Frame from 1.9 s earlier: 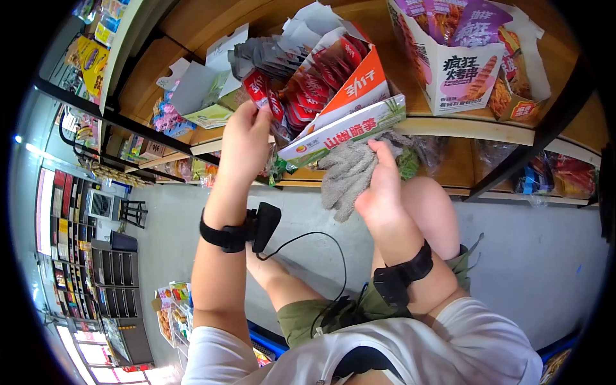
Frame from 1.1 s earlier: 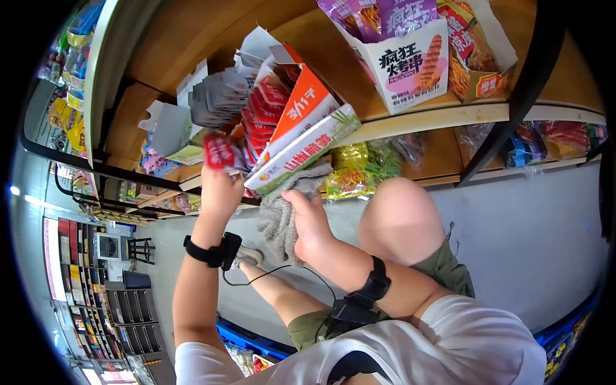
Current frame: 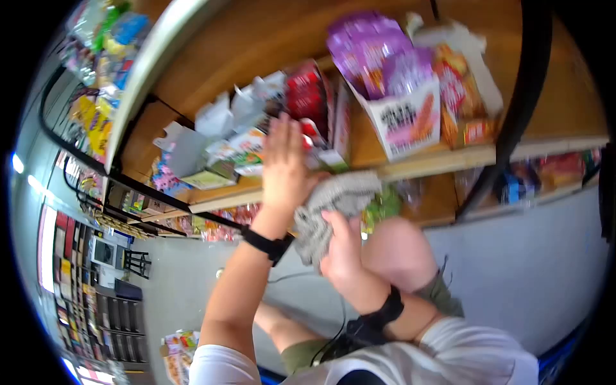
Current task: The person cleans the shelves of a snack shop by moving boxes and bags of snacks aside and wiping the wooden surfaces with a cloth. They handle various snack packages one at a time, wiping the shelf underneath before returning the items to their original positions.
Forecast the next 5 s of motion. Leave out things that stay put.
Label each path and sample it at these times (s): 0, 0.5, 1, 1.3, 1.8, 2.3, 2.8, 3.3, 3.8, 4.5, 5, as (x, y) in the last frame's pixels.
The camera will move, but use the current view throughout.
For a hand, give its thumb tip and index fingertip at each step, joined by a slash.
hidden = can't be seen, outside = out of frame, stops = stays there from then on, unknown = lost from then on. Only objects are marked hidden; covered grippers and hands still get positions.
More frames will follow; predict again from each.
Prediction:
gray cleaning cloth: (329, 207) (337, 201) (464, 214) hidden outside (131, 86) outside (178, 21) outside outside outside
left hand: (324, 176)/(292, 120) (311, 187)/(276, 147) (262, 298)/(244, 272) (192, 299)/(175, 282) (134, 108)/(104, 89) (164, 73)/(142, 57) (152, 82)/(131, 76) (150, 81)/(132, 66) (152, 94)/(131, 73) (154, 97)/(129, 67) (152, 109)/(125, 93)
right hand: (323, 211)/(334, 190) (327, 212)/(343, 184) (455, 266)/(506, 179) unknown

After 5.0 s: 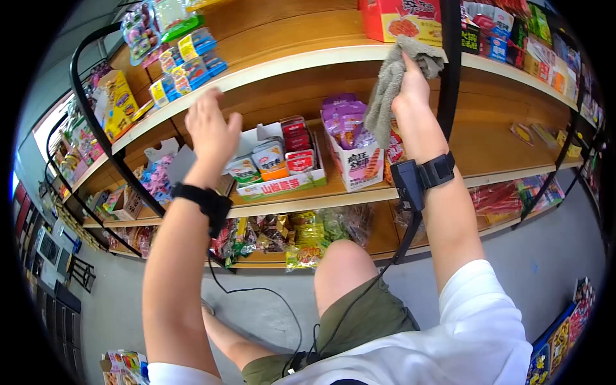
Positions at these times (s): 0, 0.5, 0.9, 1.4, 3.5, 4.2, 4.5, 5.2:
gray cleaning cloth: (397, 72) (266, 83) (267, 93) (252, 95) (233, 277) (256, 239) (250, 231) (234, 257)
left hand: (230, 112)/(217, 92) (271, 85)/(280, 101) (253, 84)/(273, 89) (226, 79)/(240, 69) (210, 266)/(205, 266) (253, 236)/(248, 226) (240, 233)/(236, 221) (211, 250)/(227, 240)
right hand: (405, 51)/(399, 52) (270, 77)/(255, 84) (257, 102)/(247, 102) (295, 47)/(294, 34) (292, 103)/(296, 113) (258, 253)/(258, 226) (263, 241)/(258, 216) (240, 246)/(251, 247)

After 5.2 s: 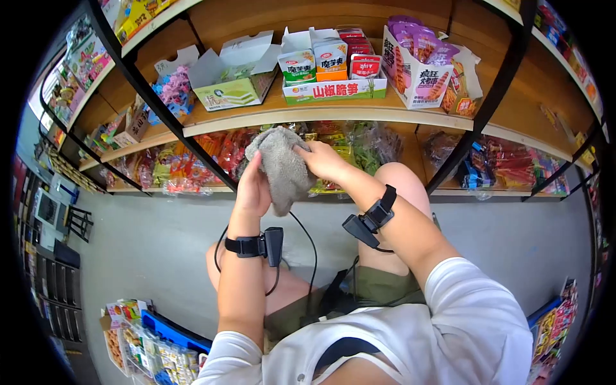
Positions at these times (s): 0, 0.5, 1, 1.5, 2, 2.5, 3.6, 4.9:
gray cleaning cloth: (281, 164) (349, 146) (343, 143) (342, 136) (349, 159) (345, 153) (441, 143) (334, 133)
left hand: (256, 150)/(274, 142) (350, 150)/(350, 137) (334, 149)/(333, 148) (308, 148)/(312, 132) (320, 153)/(316, 143) (323, 137)/(324, 125) (292, 128)/(298, 130) (319, 155)/(319, 158)
right hand: (291, 149)/(298, 154) (362, 126)/(347, 131) (358, 149)/(355, 129) (381, 139)/(392, 137) (383, 141)/(389, 135) (361, 160)/(364, 151) (455, 138)/(448, 130) (346, 109)/(336, 110)

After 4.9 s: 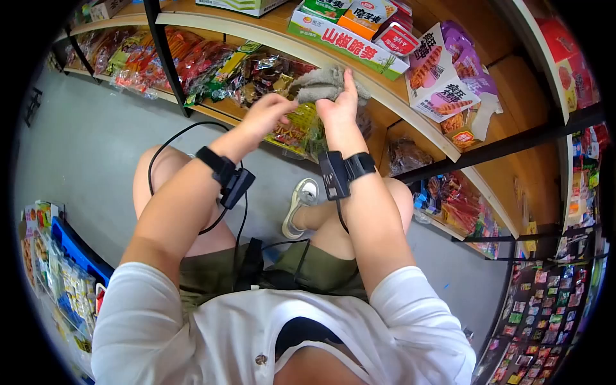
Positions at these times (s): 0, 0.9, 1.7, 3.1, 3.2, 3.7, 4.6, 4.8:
gray cleaning cloth: (322, 87) (320, 70) (176, 33) (492, 152) (509, 182) (546, 141) (484, 165) (483, 164)
left hand: (295, 102)/(293, 105) (300, 53)/(307, 53) (176, 22)/(184, 22) (482, 180)/(487, 161) (496, 201)/(510, 179) (388, 99)/(393, 80) (401, 119)/(415, 109) (407, 133)/(432, 122)
right hand: (350, 70)/(338, 65) (336, 87)/(340, 87) (381, 89)/(377, 99) (476, 167)/(507, 141) (501, 190)/(523, 174) (538, 126)/(553, 136) (473, 148)/(486, 155) (471, 149)/(485, 155)

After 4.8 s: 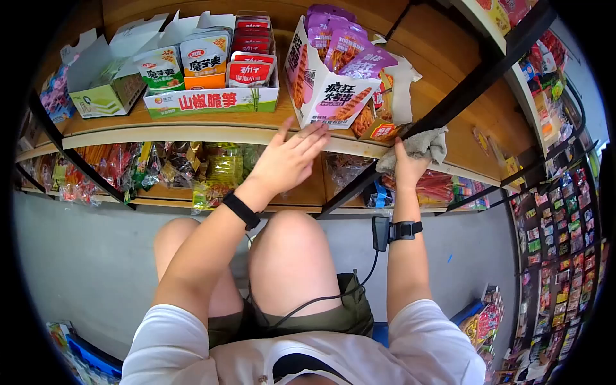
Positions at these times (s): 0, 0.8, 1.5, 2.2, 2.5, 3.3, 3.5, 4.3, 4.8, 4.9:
gray cleaning cloth: (420, 147) (433, 132) (376, 184) (353, 201) (333, 217) (383, 183) (374, 188) (364, 199) (496, 132) (500, 119)
left hand: (308, 164)/(328, 139) (296, 155)/(308, 132) (295, 150)/(306, 132) (296, 154)/(311, 136) (296, 151)/(310, 140) (299, 150)/(313, 140) (298, 150)/(314, 139) (299, 157)/(312, 142) (296, 166)/(309, 145) (295, 166)/(307, 144)
right hand: (397, 138)/(420, 135) (411, 122)/(433, 124) (357, 181)/(369, 177) (341, 193)/(348, 190) (321, 207)/(331, 200) (363, 177)/(364, 172) (356, 180)/(357, 179) (351, 197)/(352, 192) (484, 145)/(485, 132) (481, 127)/(483, 114)

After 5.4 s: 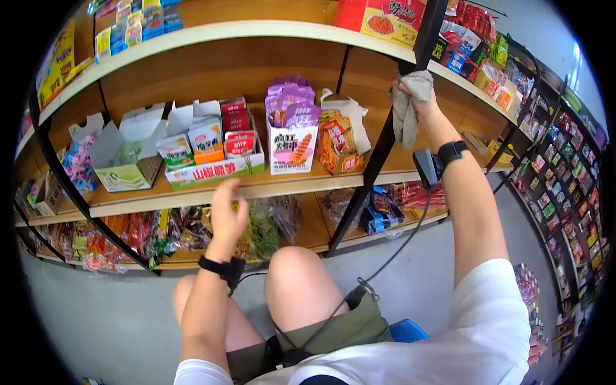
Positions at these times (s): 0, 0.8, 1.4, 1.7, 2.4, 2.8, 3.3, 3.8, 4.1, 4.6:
gray cleaning cloth: (409, 101) (382, 166) (428, 23) (424, 37) hidden hidden (429, 60) (423, 71) (412, 94) (411, 100)
left hand: (242, 200)/(239, 183) (235, 203)/(229, 184) (236, 205)/(227, 187) (236, 204)/(228, 188) (235, 207)/(228, 187) (237, 207)/(229, 186) (240, 208)/(233, 184) (240, 211)/(231, 185) (244, 215)/(231, 184) (235, 211)/(229, 191)
right hand: (398, 84)/(401, 83) (381, 146)/(378, 150) (439, 14)/(458, 16) (437, 18)/(453, 19) (447, 28)/(456, 26) (449, 32)/(455, 30) (436, 38)/(444, 36) (418, 61)/(434, 53) (428, 85)/(417, 75) (399, 89)/(402, 84)

